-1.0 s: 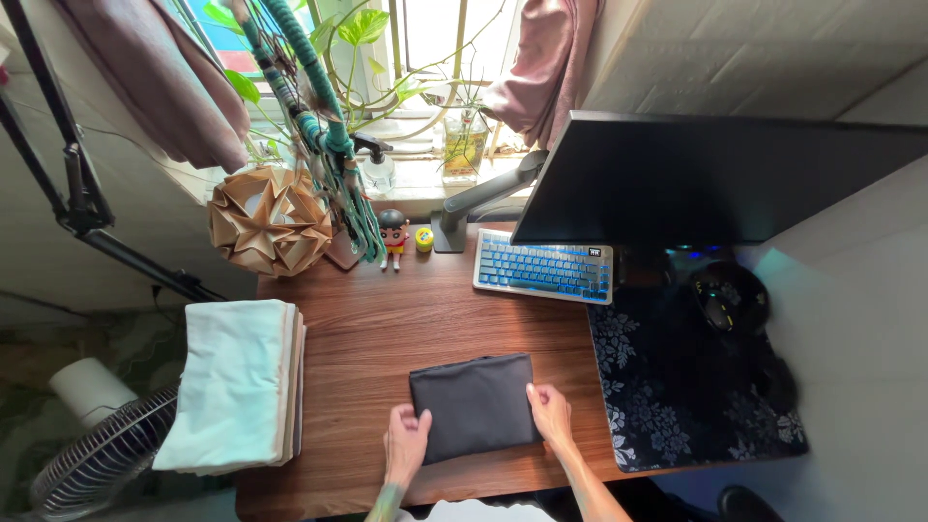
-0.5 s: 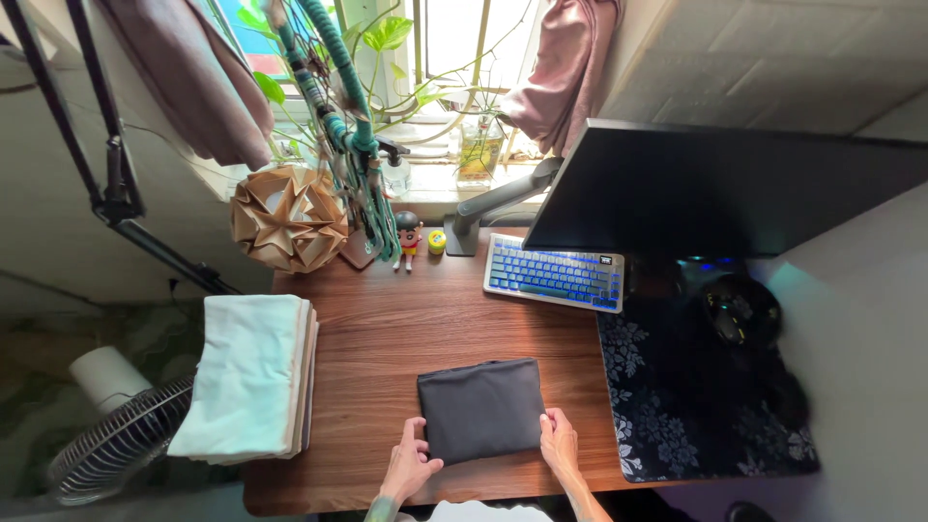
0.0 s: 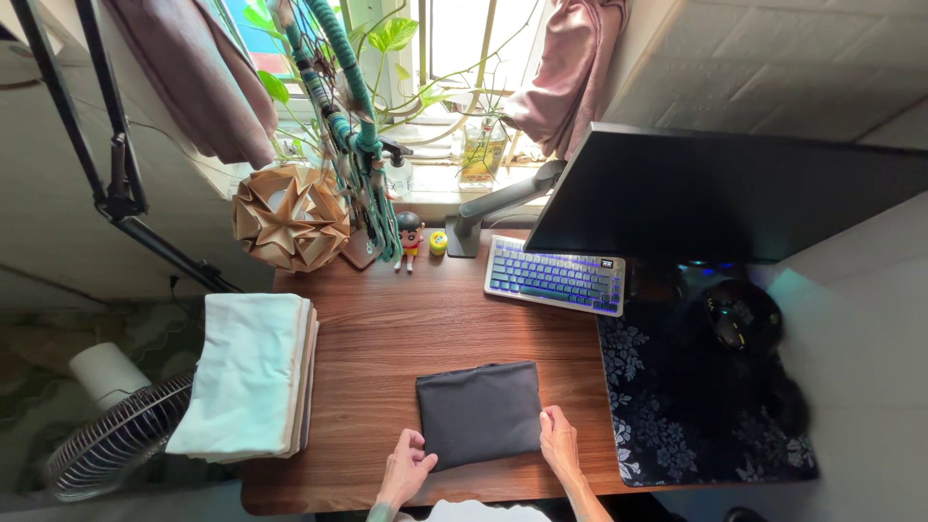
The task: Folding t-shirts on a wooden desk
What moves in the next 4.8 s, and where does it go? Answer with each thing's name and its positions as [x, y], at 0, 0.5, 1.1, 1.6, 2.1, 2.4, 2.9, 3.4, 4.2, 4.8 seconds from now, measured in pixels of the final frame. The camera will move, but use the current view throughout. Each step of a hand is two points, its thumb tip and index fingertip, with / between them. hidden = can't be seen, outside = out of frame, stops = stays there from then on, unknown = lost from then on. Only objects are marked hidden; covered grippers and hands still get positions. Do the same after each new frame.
folded black t-shirt: [480, 415] [483, 415] [477, 413] [477, 412] [478, 423] [458, 425] [312, 383] [224, 379] [244, 375] [252, 372]
left hand: [434, 458]/[421, 447] [432, 429]/[420, 420] [425, 435]/[436, 400] [431, 433]/[425, 398] [434, 438]/[423, 410] [416, 451]/[406, 421] [292, 447]/[255, 422] [233, 441]/[169, 432] [265, 438]/[221, 436] [282, 437]/[251, 429]
right hand: [544, 413]/[541, 417] [536, 371]/[532, 375] [523, 390]/[527, 387] [525, 407]/[526, 380] [522, 420]/[520, 392] [500, 404]/[488, 384] [351, 315]/[343, 311] [266, 300]/[240, 303] [272, 309]/[288, 297] [292, 305]/[297, 303]

